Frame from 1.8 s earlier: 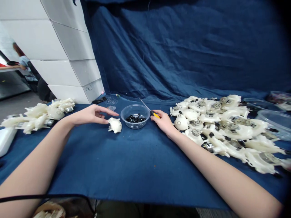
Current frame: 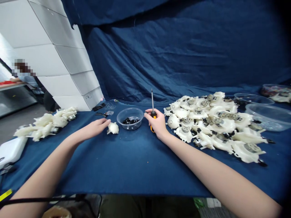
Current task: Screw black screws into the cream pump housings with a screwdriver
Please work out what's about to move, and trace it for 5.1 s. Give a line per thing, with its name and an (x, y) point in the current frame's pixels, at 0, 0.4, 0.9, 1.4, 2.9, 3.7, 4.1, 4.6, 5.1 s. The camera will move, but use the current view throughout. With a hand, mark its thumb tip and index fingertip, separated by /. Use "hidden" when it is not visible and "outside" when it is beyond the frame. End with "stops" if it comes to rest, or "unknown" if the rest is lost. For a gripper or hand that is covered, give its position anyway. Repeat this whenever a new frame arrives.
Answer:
orange and black screwdriver: (153, 112) (153, 113) (153, 113) (155, 112) (141, 121) (140, 122) (137, 126) (135, 129) (151, 140)
cream pump housing: (113, 128) (111, 133) (106, 128) (107, 123) (128, 133) (131, 137) (130, 141) (128, 144) (127, 142)
small black screw fitting: hidden hidden hidden hidden (132, 126) (131, 127) (129, 132) (128, 134) (127, 131)
left hand: (113, 120)/(112, 122) (107, 133)/(114, 120) (110, 128)/(111, 125) (100, 121)/(109, 117) (126, 130)/(129, 126) (131, 137)/(133, 133) (130, 141)/(134, 135) (129, 134)/(128, 137) (127, 132)/(126, 134)
right hand: (145, 114)/(146, 112) (146, 114)/(146, 113) (146, 114)/(146, 113) (145, 113)/(147, 111) (131, 127)/(134, 125) (131, 129)/(132, 126) (130, 133)/(130, 130) (129, 135)/(129, 133) (151, 145)/(146, 130)

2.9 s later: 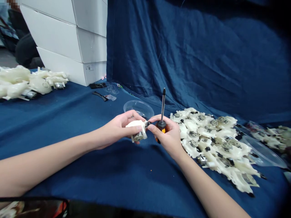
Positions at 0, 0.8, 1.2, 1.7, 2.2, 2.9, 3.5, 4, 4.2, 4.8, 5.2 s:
orange and black screwdriver: (161, 121) (160, 122) (153, 125) (150, 128) (165, 146) (168, 158) (167, 161) (167, 162) (167, 162) (166, 164) (168, 159)
cream pump housing: (137, 130) (138, 135) (135, 139) (131, 142) (130, 139) (131, 142) stops
small black screw fitting: (148, 124) (146, 125) (142, 129) (140, 131) (139, 127) stops
left hand: (145, 127)/(144, 123) (147, 138)/(145, 132) (145, 142)/(146, 134) (143, 132)/(138, 134) (139, 129)/(137, 131) (141, 128)/(140, 129) (142, 128)/(140, 129) (143, 127)/(139, 129) (142, 128)/(138, 130) stops
right hand: (148, 125)/(149, 122) (146, 127)/(147, 124) (142, 131)/(143, 128) (140, 133)/(140, 130) (164, 153)/(160, 133) (176, 169)/(165, 151) (173, 172)/(164, 152) (173, 173)/(164, 153) (172, 172)/(163, 153) (169, 174)/(161, 154) (173, 170)/(168, 150)

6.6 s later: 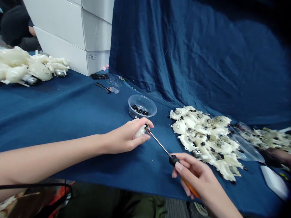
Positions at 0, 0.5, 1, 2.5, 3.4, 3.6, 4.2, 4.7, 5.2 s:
orange and black screwdriver: (172, 159) (171, 155) (170, 154) (169, 151) (168, 158) (173, 152) (170, 156) (169, 158) (170, 161)
cream pump housing: (140, 132) (140, 128) (140, 126) (138, 126) (138, 128) (139, 128) (139, 130) stops
small black screw fitting: (146, 126) (145, 124) (145, 121) (144, 121) (144, 121) (145, 122) stops
left hand: (151, 137)/(153, 130) (149, 133)/(152, 125) (150, 132)/(153, 122) (149, 132)/(150, 119) (147, 134)/(153, 119) (147, 135)/(152, 119) (147, 138)/(156, 124) (147, 138)/(154, 122) (146, 140)/(154, 124)
right hand: (173, 162)/(169, 158) (174, 157)/(169, 166) (172, 157)/(165, 158) (171, 160)/(168, 151) (171, 158)/(161, 162) (172, 162)/(172, 151) (173, 163)/(167, 159) (172, 163)/(165, 158) (173, 168)/(164, 164)

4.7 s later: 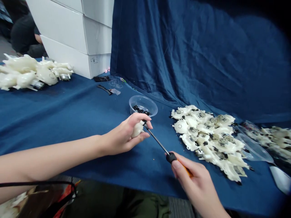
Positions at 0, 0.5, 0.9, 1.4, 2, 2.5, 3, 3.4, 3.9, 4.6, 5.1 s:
orange and black screwdriver: (170, 157) (171, 160) (175, 176) (176, 167) (173, 172) (177, 180) (176, 165) (181, 158) (173, 160) (174, 159) (173, 170)
cream pump housing: (138, 129) (138, 130) (137, 141) (138, 139) (139, 142) (139, 146) (140, 141) (142, 138) (140, 133) (140, 135) (139, 138)
small black screw fitting: (145, 122) (145, 123) (147, 135) (144, 133) (144, 137) (145, 142) (144, 134) (145, 130) (143, 125) (145, 127) (143, 131)
left hand: (147, 137)/(153, 122) (146, 139)/(153, 124) (147, 152)/(160, 132) (150, 148)/(158, 135) (149, 152)/(158, 144) (149, 156)/(159, 147) (152, 151)/(155, 138) (156, 152)/(154, 141) (155, 144)/(149, 136) (153, 148)/(150, 139) (151, 149)/(153, 142)
right hand: (173, 162)/(166, 157) (173, 166)/(165, 162) (180, 174)/(163, 183) (177, 176)/(176, 164) (176, 169)/(163, 185) (177, 171)/(170, 197) (178, 169)/(178, 172) (182, 166)/(182, 152) (176, 170)/(174, 158) (177, 168)/(172, 156) (174, 163)/(166, 185)

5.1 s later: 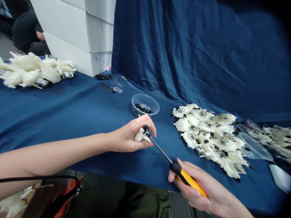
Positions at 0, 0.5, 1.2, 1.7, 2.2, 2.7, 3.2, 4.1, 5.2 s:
orange and black screwdriver: (174, 166) (178, 156) (175, 123) (166, 121) (166, 124) (166, 132) (160, 131) (251, 129) (161, 107)
cream pump housing: (141, 136) (143, 135) (148, 136) (138, 131) (139, 134) (139, 142) (140, 136) hidden hidden
small black screw fitting: (145, 128) (145, 128) (149, 128) (152, 129) (151, 130) (152, 138) hidden hidden hidden
left hand: (154, 146)/(155, 139) (156, 145)/(151, 138) (155, 127)/(158, 132) (146, 123)/(149, 126) (146, 125)/(146, 126) (153, 127)/(149, 129) (153, 121)/(146, 122) (154, 126)/(148, 130) (134, 99)/(114, 111)
right hand: (175, 159)/(167, 179) (180, 159)/(179, 167) (166, 131)/(167, 131) (154, 126)/(152, 130) (149, 135)/(151, 133) (149, 142)/(150, 138) (153, 134)/(152, 134) (243, 132)/(247, 136) (158, 111)/(159, 110)

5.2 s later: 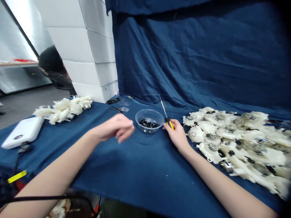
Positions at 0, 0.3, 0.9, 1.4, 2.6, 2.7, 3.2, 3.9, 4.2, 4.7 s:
orange and black screwdriver: (167, 119) (166, 120) (167, 119) (167, 119) (168, 118) (170, 117) (174, 125) (179, 125) (176, 126) (174, 128)
cream pump housing: hidden hidden (79, 112) (126, 128) (131, 136) (131, 136) (131, 136) (131, 136) (124, 136) (142, 132)
small black screw fitting: hidden hidden hidden hidden hidden hidden (162, 122) (162, 124) (160, 126) (159, 127)
left hand: (133, 119)/(119, 131) (83, 113)/(72, 108) (78, 112)/(76, 109) (122, 122)/(121, 120) (158, 127)/(156, 125) (160, 125)/(157, 124) (167, 122)/(159, 119) (132, 114)/(127, 116) (123, 143)/(124, 129) (149, 145)/(145, 125)
right hand: (165, 123)/(167, 121) (164, 124)/(166, 121) (165, 125)/(166, 121) (165, 125)/(165, 121) (166, 124)/(167, 120) (167, 123)/(169, 119) (166, 123)/(160, 122) (167, 124)/(162, 122) (163, 127)/(159, 124) (160, 130)/(156, 127)

